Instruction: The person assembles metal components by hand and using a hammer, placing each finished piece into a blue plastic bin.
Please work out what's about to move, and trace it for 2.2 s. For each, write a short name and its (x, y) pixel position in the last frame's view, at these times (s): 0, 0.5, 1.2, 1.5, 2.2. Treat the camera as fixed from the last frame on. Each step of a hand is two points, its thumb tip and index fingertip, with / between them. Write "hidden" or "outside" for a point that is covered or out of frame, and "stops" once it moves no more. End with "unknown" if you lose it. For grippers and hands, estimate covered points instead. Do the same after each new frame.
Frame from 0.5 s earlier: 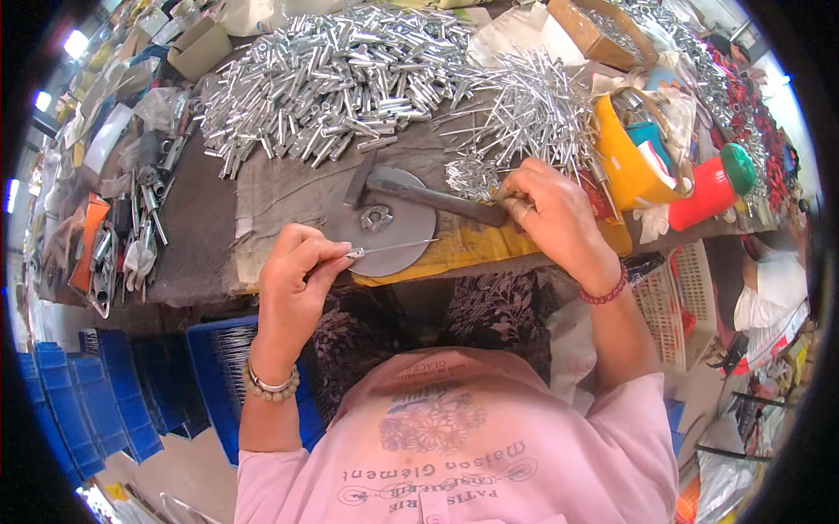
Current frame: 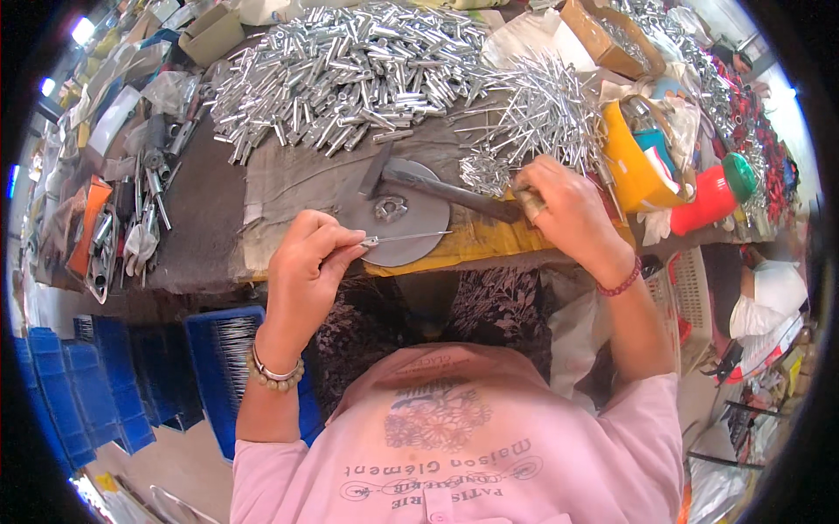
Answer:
dark-handled hammer: (439, 190) (416, 180) stops
right hand: (525, 196)/(525, 186) (531, 183)/(513, 173) (396, 231)/(382, 213) (391, 229)/(373, 205) (449, 194)/(429, 166)

